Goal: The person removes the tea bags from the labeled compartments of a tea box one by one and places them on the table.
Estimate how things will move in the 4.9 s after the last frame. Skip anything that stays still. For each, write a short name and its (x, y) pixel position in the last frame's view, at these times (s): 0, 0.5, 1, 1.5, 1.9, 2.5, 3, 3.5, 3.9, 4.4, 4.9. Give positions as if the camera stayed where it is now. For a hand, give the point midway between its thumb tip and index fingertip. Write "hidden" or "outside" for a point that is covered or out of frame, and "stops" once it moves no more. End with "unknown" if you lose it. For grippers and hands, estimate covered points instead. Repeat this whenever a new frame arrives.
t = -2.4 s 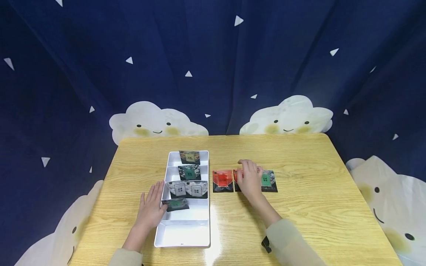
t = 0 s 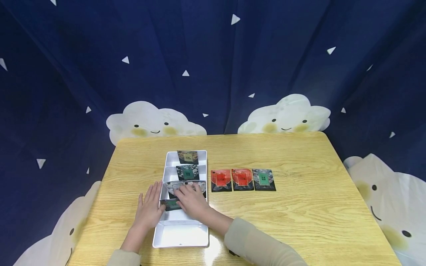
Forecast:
light green tea bag: (174, 205) (174, 205) (174, 204) (174, 203) (178, 199) (193, 188) (220, 173) (247, 169) (266, 167) (283, 169) (291, 175)
right hand: (177, 197) (178, 198) (179, 198) (181, 197) (186, 191) (200, 176) (227, 165) (255, 162) (275, 159) (292, 160) (300, 166)

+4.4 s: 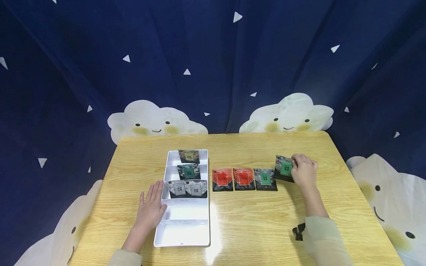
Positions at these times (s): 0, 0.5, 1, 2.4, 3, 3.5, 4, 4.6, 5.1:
light green tea bag: (285, 169) (293, 176) (291, 178) (284, 180) stops
right hand: (294, 160) (302, 166) (299, 169) (291, 169) (294, 167) (279, 157) (243, 158) (206, 173) (196, 179)

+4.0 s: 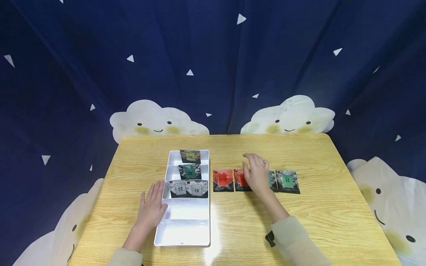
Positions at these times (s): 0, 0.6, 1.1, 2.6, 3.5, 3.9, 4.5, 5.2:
gray tea bag: (197, 189) (197, 189) (197, 189) (193, 190) (193, 190) (193, 188) (198, 178) (221, 186)
right hand: (245, 159) (207, 173) (197, 179) (194, 185) (190, 190) (190, 186) (198, 171) (221, 175)

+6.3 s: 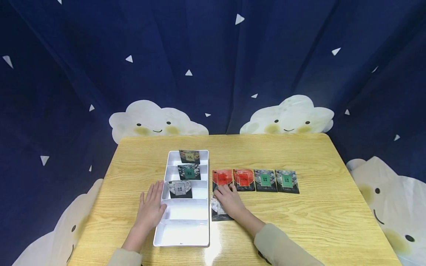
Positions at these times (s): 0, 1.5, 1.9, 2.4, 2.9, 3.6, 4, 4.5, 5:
right hand: (217, 195) (217, 193) (218, 185) (201, 177) (185, 181) (184, 186) (181, 190) (185, 186) (190, 177)

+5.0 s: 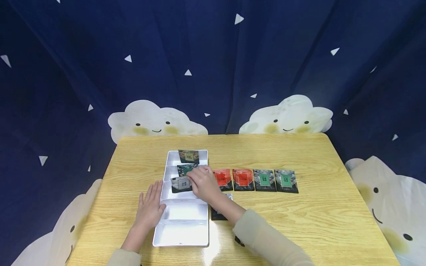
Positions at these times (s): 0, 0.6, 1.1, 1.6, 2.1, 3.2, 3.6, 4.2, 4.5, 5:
gray tea bag: (182, 184) (207, 175) (229, 179) (243, 191) (246, 201) stops
right hand: (189, 177) (215, 165) (236, 168) (248, 180) (251, 190) (250, 193) (250, 193) (251, 192) (248, 187) (225, 172)

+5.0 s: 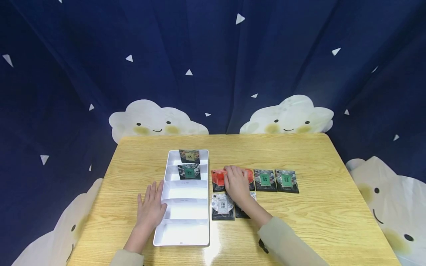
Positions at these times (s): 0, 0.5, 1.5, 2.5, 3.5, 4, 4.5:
dark green tea bag: (189, 171) (189, 171) (187, 172) (187, 169) (189, 163) (214, 160) (238, 168)
right hand: (226, 172) (198, 166) (190, 164) (192, 163) (198, 159) (224, 155) (248, 163)

